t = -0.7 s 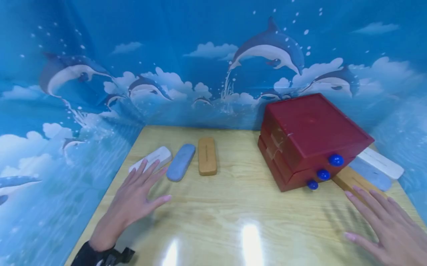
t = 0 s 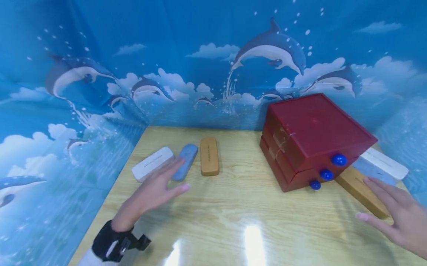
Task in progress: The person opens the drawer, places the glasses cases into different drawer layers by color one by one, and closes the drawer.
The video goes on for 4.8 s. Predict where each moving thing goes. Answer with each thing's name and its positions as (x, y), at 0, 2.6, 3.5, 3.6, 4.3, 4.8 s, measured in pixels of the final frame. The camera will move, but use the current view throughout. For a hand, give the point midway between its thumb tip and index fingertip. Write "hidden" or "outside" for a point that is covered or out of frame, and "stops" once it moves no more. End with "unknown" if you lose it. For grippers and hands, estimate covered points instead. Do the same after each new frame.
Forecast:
red drawer with blue knob: (336, 156) (336, 156) (335, 155) (335, 156) (331, 155) (324, 156)
left hand: (186, 171) (294, 159) (301, 158) (301, 158) (296, 158) (289, 158)

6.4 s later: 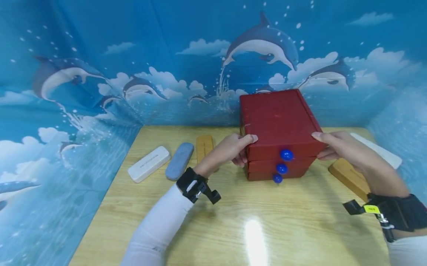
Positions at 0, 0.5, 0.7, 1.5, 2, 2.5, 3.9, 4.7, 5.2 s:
red drawer cabinet with blue knobs: (279, 134) (272, 133) (270, 132) (261, 131) (260, 131) (255, 131) stops
red drawer with blue knob: (286, 151) (276, 150) (273, 148) (262, 147) (261, 146) (255, 146) stops
left hand: (252, 148) (244, 144) (242, 144) (233, 141) (230, 140) (227, 138) (224, 135) (251, 160) (263, 152)
right hand: (314, 135) (304, 134) (303, 133) (291, 133) (289, 131) (282, 131) (284, 127) (281, 131) (282, 133)

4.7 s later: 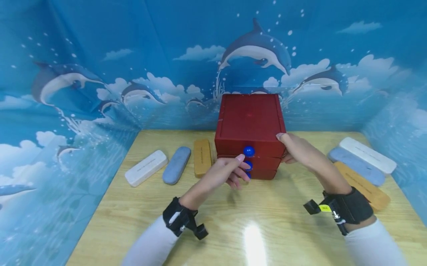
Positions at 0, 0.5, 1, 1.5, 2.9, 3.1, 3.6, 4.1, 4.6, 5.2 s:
red drawer with blue knob: (249, 149) (249, 149) (250, 148) (249, 148) (251, 163) (250, 165) (251, 171) (251, 178) (251, 187) (252, 195)
left hand: (246, 163) (258, 155) (257, 153) (253, 155) (252, 174) (252, 176) (253, 183) (253, 191) (254, 201) (255, 211)
right hand: (276, 134) (277, 136) (270, 125) (267, 112) stops

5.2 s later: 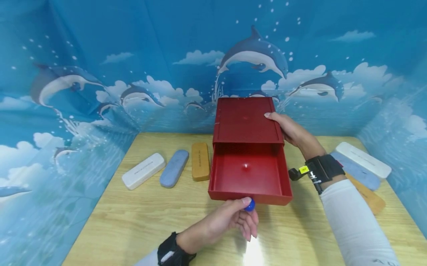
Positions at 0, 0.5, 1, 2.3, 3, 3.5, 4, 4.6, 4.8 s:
red drawer with blue knob: (250, 197) (252, 202) (253, 206) (248, 207) stops
left hand: (253, 213) (255, 219) (256, 225) (250, 226) (224, 230) (205, 197) (190, 174) (180, 166) (180, 164)

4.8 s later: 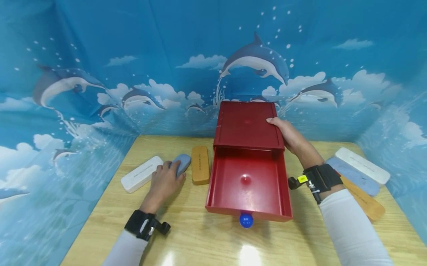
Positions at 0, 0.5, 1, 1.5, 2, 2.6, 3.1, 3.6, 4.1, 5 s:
blue glasses case: (175, 170) (176, 170) (175, 169) (175, 169) (175, 163) (180, 151) (192, 144) (216, 147) (234, 152) (255, 166)
left hand: (180, 167) (183, 163) (182, 161) (178, 159) (178, 153) (182, 143) (196, 139) (221, 144) (240, 154) (263, 171)

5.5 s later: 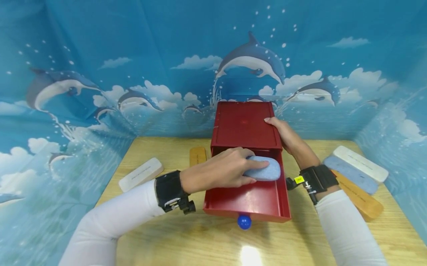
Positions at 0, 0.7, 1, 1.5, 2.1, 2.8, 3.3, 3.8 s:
left hand: (261, 174) (260, 174) (261, 174) (260, 173) (260, 172) (250, 133) (224, 116) (225, 123)

